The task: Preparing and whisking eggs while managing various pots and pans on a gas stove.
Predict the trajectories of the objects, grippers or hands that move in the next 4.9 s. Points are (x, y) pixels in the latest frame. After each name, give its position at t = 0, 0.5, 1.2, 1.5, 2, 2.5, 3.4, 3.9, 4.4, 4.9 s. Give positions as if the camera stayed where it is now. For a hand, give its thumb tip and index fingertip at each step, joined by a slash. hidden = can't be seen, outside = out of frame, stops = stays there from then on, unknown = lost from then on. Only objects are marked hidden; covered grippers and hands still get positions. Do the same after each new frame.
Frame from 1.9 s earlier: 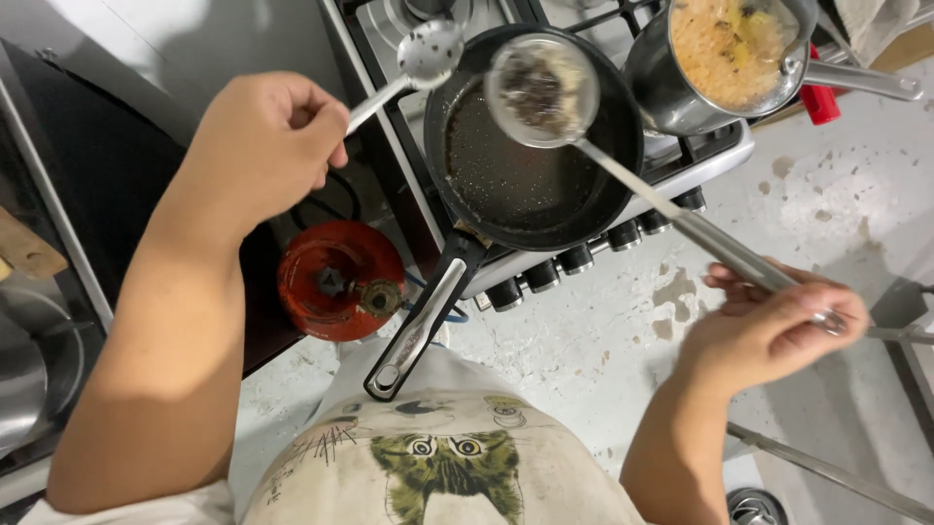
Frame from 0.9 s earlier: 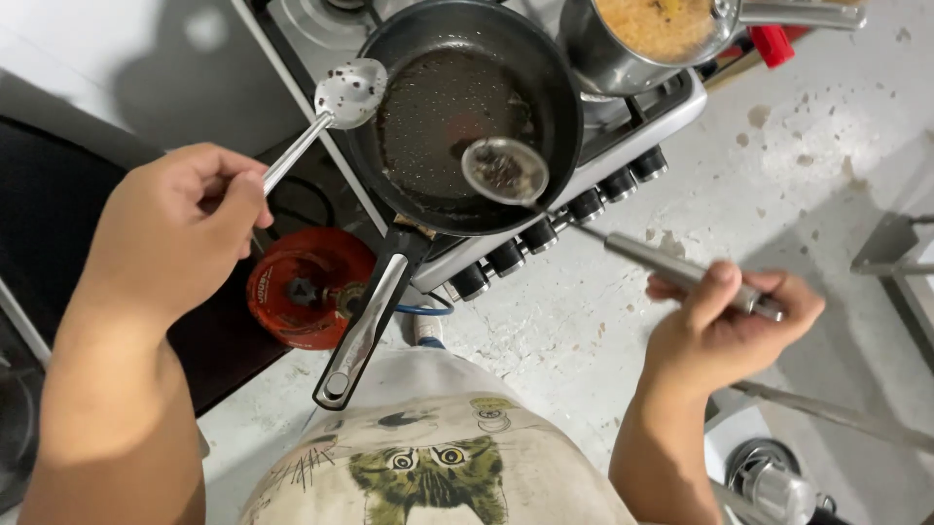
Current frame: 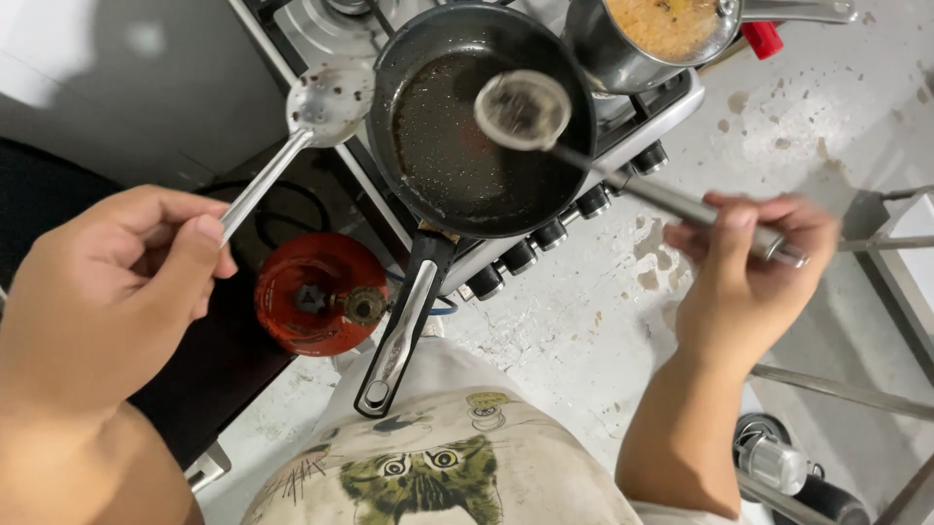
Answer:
metal mesh skimmer: (620, 181) (630, 219) (633, 195) (627, 223) (614, 171) (597, 178) (552, 144) (548, 157) (553, 162) (545, 166)
metal serving spoon: (277, 165) (302, 154) (271, 163) (272, 164) (250, 174) (243, 172) (228, 175) (235, 170) (245, 158) (289, 149)
left hand: (216, 225)/(232, 224) (223, 217)/(241, 213) (198, 234)/(217, 228) (197, 232)/(217, 227) (175, 244)/(193, 239) (171, 243)/(190, 238) (154, 248)/(174, 243) (162, 242)/(180, 235) (190, 216)/(209, 215) (270, 193)/(265, 187)
right hand: (744, 204)/(771, 212) (713, 248)/(740, 278) (736, 225)/(763, 258) (723, 234)/(746, 273) (713, 179)/(728, 214) (687, 183)/(706, 223) (655, 174)/(678, 185) (652, 201)/(674, 204) (667, 221)/(689, 219) (698, 220)/(703, 219)

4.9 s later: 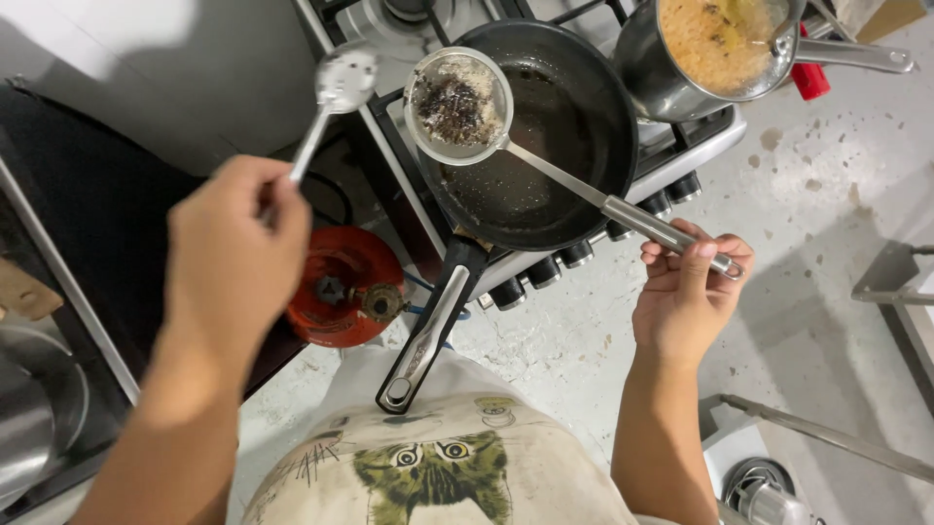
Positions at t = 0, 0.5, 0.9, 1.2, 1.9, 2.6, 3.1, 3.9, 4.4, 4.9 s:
metal mesh skimmer: (562, 178) (572, 178) (577, 181) (573, 174) (462, 144) (33, 72) (47, 152) (34, 95) stops
metal serving spoon: (311, 140) (392, 111) (378, 92) (367, 148) (227, 194) outside outside outside outside outside
steel saucepan with grey handle: (20, 423) (20, 423) (20, 423) (20, 423) (20, 423) (20, 423) (20, 423) (20, 423) (198, 310) (293, 260)
left hand: (288, 181)/(284, 175) (386, 172)/(372, 153) (366, 154)/(356, 134) (327, 192)/(341, 183) (118, 348)/(146, 304) outside outside outside (156, 419)/(147, 422) (229, 432)/(235, 420)
right hand: (712, 244)/(716, 244) (719, 257)/(727, 258) (729, 256)/(737, 256) (723, 238)/(730, 241) (599, 196)/(610, 200) (93, 8)/(105, 0) (92, 108)/(83, 95) (71, 142)/(55, 94) (365, 360)/(380, 301) (512, 470)/(523, 429)

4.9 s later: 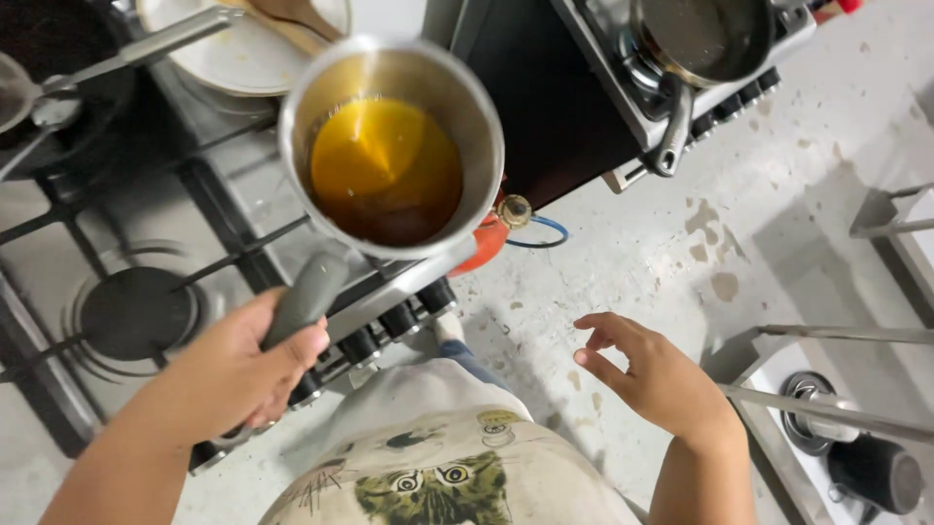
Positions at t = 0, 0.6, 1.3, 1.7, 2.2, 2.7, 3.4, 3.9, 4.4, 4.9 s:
steel saucepan with grey handle: (391, 149) (473, 50) outside outside outside outside outside outside outside outside
left hand: (328, 335)/(325, 334) (406, 237)/(397, 233) (448, 161)/(426, 140) (463, 168)/(438, 157) (459, 170)/(431, 163) (459, 164)/(431, 162) (467, 142)/(437, 139) (465, 131)/(433, 127) (483, 135)/(450, 129) (476, 117)/(445, 115)
right hand: (580, 355)/(581, 326) (625, 381)/(624, 357) (644, 349)/(643, 328) (670, 294)/(666, 274) (671, 276)/(664, 262) (670, 279)/(665, 264) (672, 283)/(664, 266) stops

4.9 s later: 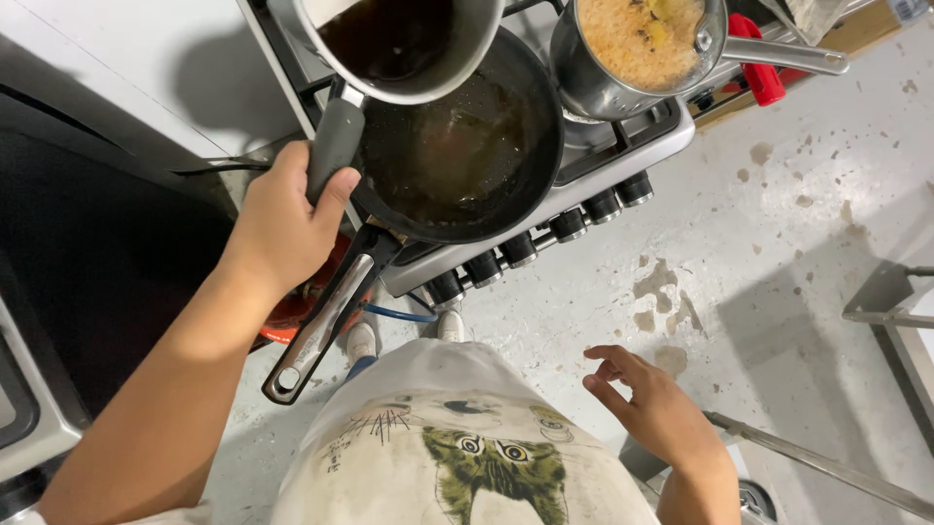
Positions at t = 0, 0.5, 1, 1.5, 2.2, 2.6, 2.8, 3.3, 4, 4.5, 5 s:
steel saucepan with grey handle: (397, 29) (334, 26) (56, 111) outside outside outside outside hidden hidden hidden hidden
black frying pan with black and silver handle: (452, 139) (452, 139) (452, 139) (452, 139) (452, 139) (452, 139) (452, 139) (417, 120) (375, 86) (387, 86) (368, 84)
left hand: (355, 177)/(327, 168) (282, 122)/(291, 154) outside outside outside outside outside (351, 310)/(334, 311) (232, 255)/(211, 248) (186, 230)/(184, 211) (190, 226)/(162, 187)
right hand: (589, 381)/(589, 354) (584, 375)/(585, 351) (569, 356)/(567, 348) (545, 319)/(541, 319) (518, 325)/(512, 321) (532, 332)/(523, 326) (529, 354)/(520, 345) (514, 415)/(512, 398) (506, 418)/(509, 398) (499, 417)/(502, 404) (498, 405)/(504, 400)

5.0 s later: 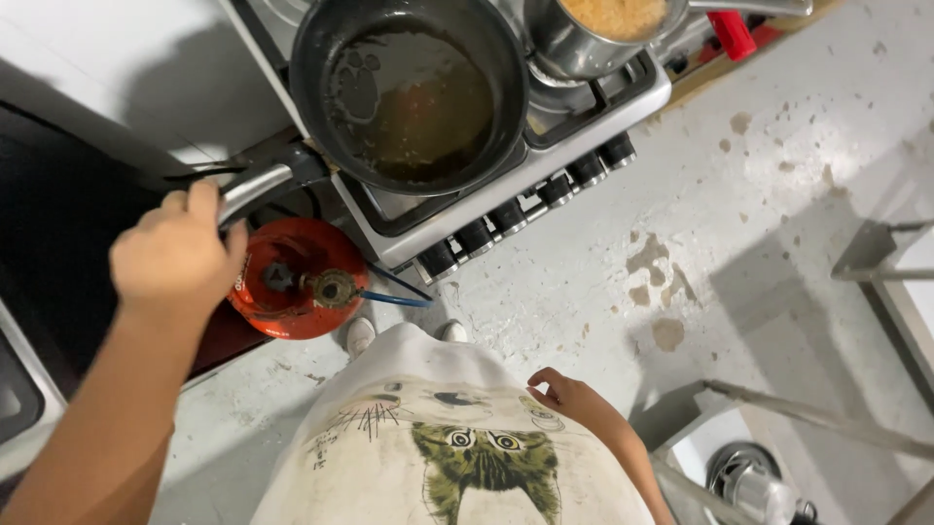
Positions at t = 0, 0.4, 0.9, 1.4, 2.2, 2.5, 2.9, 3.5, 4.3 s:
black frying pan with black and silver handle: (409, 85) (395, 80) (396, 77) (395, 82) (411, 136) (411, 136) (411, 136) (411, 136) hidden
black stove knob with silver rim: (506, 217) (506, 217) (506, 217) (506, 217) (506, 217) (506, 217) (506, 217) (484, 172) (425, 151)
left hand: (237, 233)/(210, 197) (225, 220)/(192, 208) (208, 209)/(164, 202) (224, 226)/(187, 210) (366, 319)/(253, 282) (449, 361)/(384, 309) (477, 384)/(403, 359) (536, 355)/(469, 337) (546, 329)/(488, 304)
right hand: (532, 391)/(536, 386) (536, 390)/(541, 383) (538, 394)/(545, 388) (536, 395)/(543, 388) (553, 302)/(590, 240) (547, 291)/(580, 228) (558, 225)/(575, 183) (533, 111)/(502, 134) (484, 82)/(457, 121)

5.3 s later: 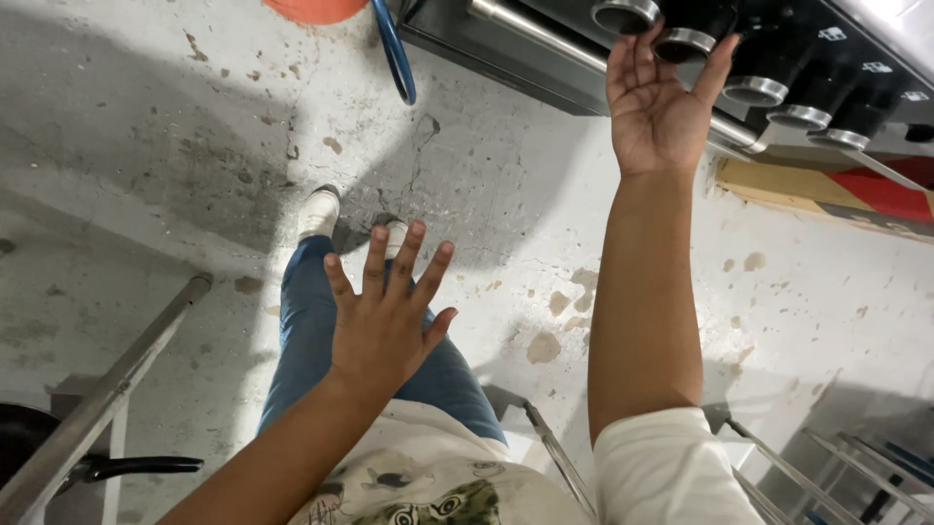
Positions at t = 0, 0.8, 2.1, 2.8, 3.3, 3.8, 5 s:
black stove knob with silver rim: (690, 31) (693, 35) (700, 38) (702, 54) (700, 53) (706, 53) (728, 62)
left hand: (454, 310)/(447, 245) (458, 307)/(452, 246) (457, 303)/(451, 242) (474, 292)/(474, 233) (496, 270)/(502, 209) (523, 241)/(541, 175) (525, 247)/(540, 187)
right hand: (742, 37)/(654, 30) (751, 43)/(664, 36) (751, 40)/(662, 36) (747, 60)/(661, 42) (737, 57)/(646, 40) (738, 57)/(641, 38) (745, 61)/(642, 41)

